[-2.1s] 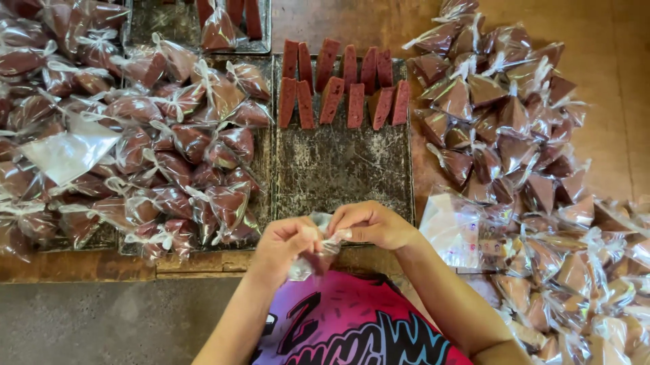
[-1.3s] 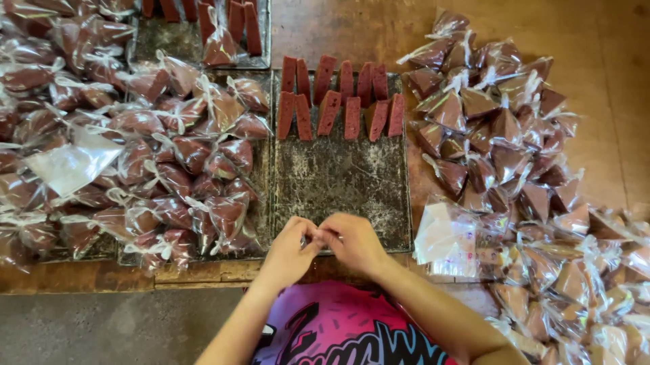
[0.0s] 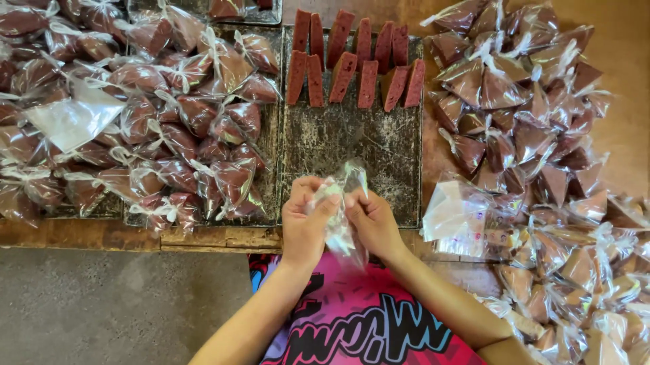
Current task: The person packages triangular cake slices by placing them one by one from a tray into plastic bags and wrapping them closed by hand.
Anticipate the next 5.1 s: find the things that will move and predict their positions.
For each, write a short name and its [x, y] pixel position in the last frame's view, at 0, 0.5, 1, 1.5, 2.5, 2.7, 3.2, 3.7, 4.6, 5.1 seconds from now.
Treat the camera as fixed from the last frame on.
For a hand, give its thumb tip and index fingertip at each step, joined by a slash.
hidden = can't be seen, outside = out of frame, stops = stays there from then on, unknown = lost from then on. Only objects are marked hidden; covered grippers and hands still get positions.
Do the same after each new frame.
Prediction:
triangular cake slice: [414, 83] [414, 83] [414, 83] [414, 83] [414, 83] [414, 83] [359, 140] [352, 179] [340, 249] [337, 270]
clear plastic bag: [345, 218] [354, 224] [370, 230] [339, 194] [301, 209] [291, 201] [313, 200] [336, 214] [342, 236] [340, 255]
bunch of clear plastic bags: [330, 208] [320, 212] [298, 195] [276, 193] hidden hidden [254, 209] [282, 195] [303, 249] [300, 262]
left hand: [333, 196]/[323, 206] [335, 221]/[331, 197] [347, 218]/[326, 228] [328, 207]/[314, 212] [287, 211]/[286, 187] [273, 213]/[278, 188] [301, 210]/[306, 180] [323, 223]/[336, 190] [341, 218]/[340, 224] [336, 230]/[336, 222]
right hand: [344, 198]/[344, 209] [367, 206]/[364, 201] [365, 213]/[362, 210] [356, 189]/[352, 188] [341, 204]/[337, 189] [423, 68]/[442, 49] [377, 144]/[379, 130] [351, 244]/[351, 203] [353, 210]/[350, 214] [357, 243]/[354, 239]

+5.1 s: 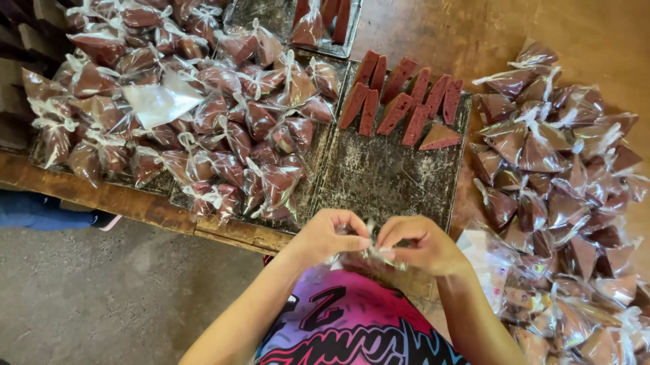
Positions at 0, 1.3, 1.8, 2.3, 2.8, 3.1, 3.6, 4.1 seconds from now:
triangular cake slice: [378, 266] [450, 201] [570, 163] stops
clear plastic bag: [376, 259] [456, 205] [570, 163] stops
clear plastic bag: hidden hidden [367, 255] [382, 245] [392, 244] [365, 220] [357, 234] [342, 239]
bunch of clear plastic bags: [327, 266] hidden [361, 234] [312, 271] [306, 235] [303, 214] [292, 233] [291, 219]
left hand: [366, 242]/[367, 236] [387, 252]/[384, 235] [382, 238]/[383, 221] [358, 246]/[358, 238] [363, 233]/[354, 243] [354, 222]/[342, 225] [339, 242]/[356, 229] [325, 232]/[336, 210]
right hand: [385, 256]/[382, 253] [488, 196]/[470, 194] [372, 247]/[370, 234] [407, 226]/[406, 220] [405, 216]/[410, 203] [381, 215]/[378, 216] [373, 231]/[376, 201] [352, 247]/[345, 232]

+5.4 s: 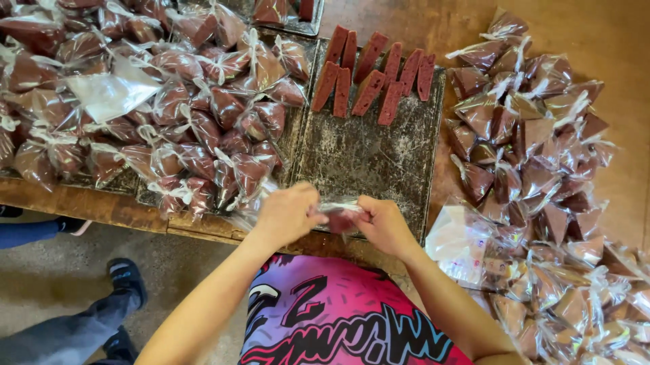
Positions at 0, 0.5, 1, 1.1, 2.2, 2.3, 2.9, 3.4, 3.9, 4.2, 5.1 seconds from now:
triangular cake slice: [343, 219] [370, 216] [326, 240] [334, 242] [409, 206] [483, 182] hidden hidden hidden hidden hidden
clear plastic bag: [340, 215] [370, 221] [330, 235] [334, 241] [410, 206] [486, 182] hidden hidden hidden hidden hidden
clear plastic bag: hidden hidden hidden hidden hidden [343, 223] [340, 229] [334, 211] [354, 221] [333, 222] [364, 225]
bunch of clear plastic bags: [252, 206] [317, 249] [312, 244] [314, 239] [330, 198] [329, 234] hidden hidden hidden hidden hidden
left hand: [325, 217]/[314, 202] [338, 217]/[340, 220] [338, 219]/[339, 219] [343, 227]/[346, 215] [358, 224]/[354, 216] [351, 211]/[351, 206] [292, 184]/[306, 180] [234, 156]/[255, 164] [340, 189]/[336, 188] [308, 183]/[296, 175] [348, 214]/[343, 218]
right hand: [347, 214]/[362, 217] [361, 211]/[353, 214] [364, 227]/[359, 226] [350, 232]/[347, 229] [440, 190]/[425, 194] [518, 179]/[504, 183] [358, 211]/[354, 211] [369, 202]/[359, 208] [373, 205]/[364, 215] [357, 206]/[352, 220] [383, 200]/[375, 197]

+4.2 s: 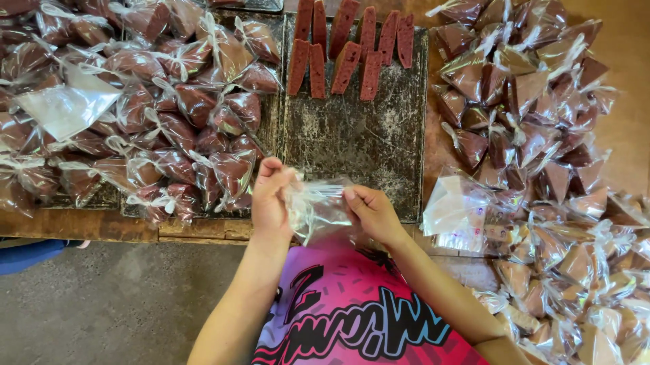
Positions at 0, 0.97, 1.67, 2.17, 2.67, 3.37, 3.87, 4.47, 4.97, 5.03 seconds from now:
triangular cake slice: [371, 75] [371, 75] [371, 75] [371, 75] [370, 88] [341, 208] [332, 205] [321, 149] [317, 258] [315, 250]
clear plastic bag: [323, 211] [356, 210] [330, 197] [324, 182] [290, 200] [333, 196] [322, 196] [325, 155] [322, 249] [319, 244]
bunch of clear plastic bags: hidden hidden [259, 205] [269, 220] hidden hidden [222, 213] hidden hidden hidden
left hand: [292, 173]/[278, 166] [338, 201]/[334, 205] [318, 196]/[317, 194] [330, 215]/[341, 187] [270, 206]/[274, 177] [331, 222]/[340, 183] [308, 210]/[290, 191] [320, 205]/[323, 202] [325, 221]/[325, 235] [325, 215]/[323, 218]
right hand: [347, 191]/[345, 206] [373, 183]/[365, 180] [339, 199]/[338, 182] [333, 232]/[327, 214] [364, 54]/[380, 43] [340, 216]/[339, 192] [340, 202]/[349, 199] [352, 200]/[341, 203] [360, 216]/[353, 218] [352, 220]/[347, 219]

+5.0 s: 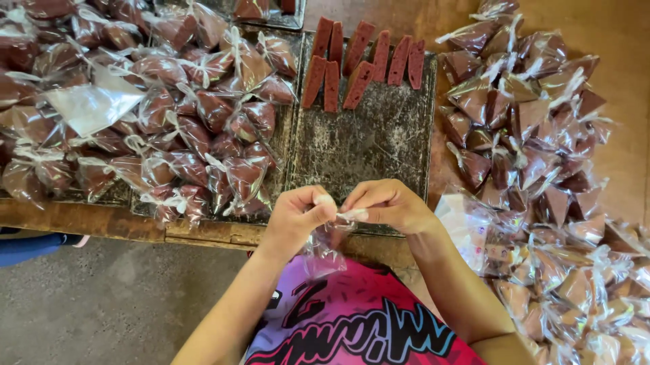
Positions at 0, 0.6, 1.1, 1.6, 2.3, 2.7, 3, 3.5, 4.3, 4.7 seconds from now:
triangular cake slice: [327, 243] [343, 232] [353, 225] hidden hidden hidden hidden hidden hidden hidden
clear plastic bag: [328, 241] [328, 206] [348, 226] hidden hidden hidden hidden hidden hidden hidden
clear plastic bag: hidden hidden hidden [338, 207] [336, 215] [344, 209] [325, 233] [330, 234] [356, 207] [362, 192]
bunch of clear plastic bags: hidden [261, 212] [276, 184] hidden hidden hidden hidden hidden hidden hidden
left hand: [335, 213]/[332, 216] [319, 203]/[326, 189] [351, 185]/[344, 184] [350, 205]/[349, 196] [337, 186]/[333, 185] [340, 174]/[338, 176] [300, 161]/[319, 175] [305, 169]/[323, 183] [323, 196]/[314, 197] [326, 188]/[326, 192]
right hand: [361, 219]/[356, 218] [331, 193]/[324, 191] [342, 199]/[331, 199] [474, 122]/[512, 99] [477, 63]/[514, 40] [361, 201]/[353, 201] [337, 221]/[336, 218] [323, 214]/[320, 219] [371, 192]/[367, 193] [408, 169]/[410, 157]

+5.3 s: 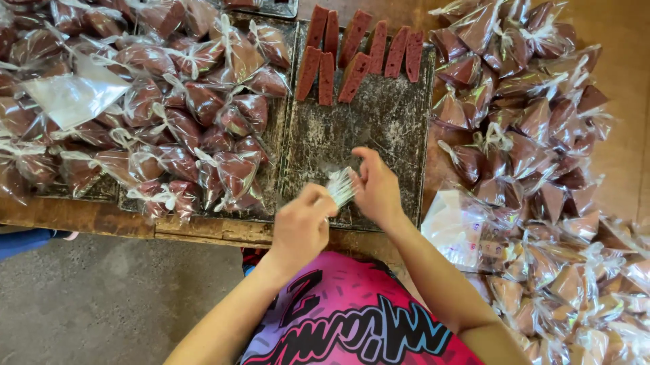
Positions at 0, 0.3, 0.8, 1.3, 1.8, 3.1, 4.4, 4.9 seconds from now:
triangular cake slice: [353, 78] [353, 78] [355, 72] [357, 159] [333, 206] [357, 185] [344, 256] [514, 96]
clear plastic bag: [341, 189] [326, 183] [266, 199] [324, 183] [329, 199] [354, 189] [346, 251] [514, 96]
left hand: [321, 217]/[329, 214] [306, 201]/[309, 166] [250, 206]/[255, 183] [309, 190]/[316, 161] [319, 208]/[330, 168] [325, 218]/[325, 228] [344, 233]/[335, 229] [292, 165]/[311, 168]
right hand: [352, 181]/[352, 160] [348, 215]/[336, 190] [331, 98]/[338, 93] [363, 180]/[377, 162] [336, 228]/[332, 195] [364, 214]/[355, 214] [344, 220]/[334, 225] [361, 237]/[373, 182]

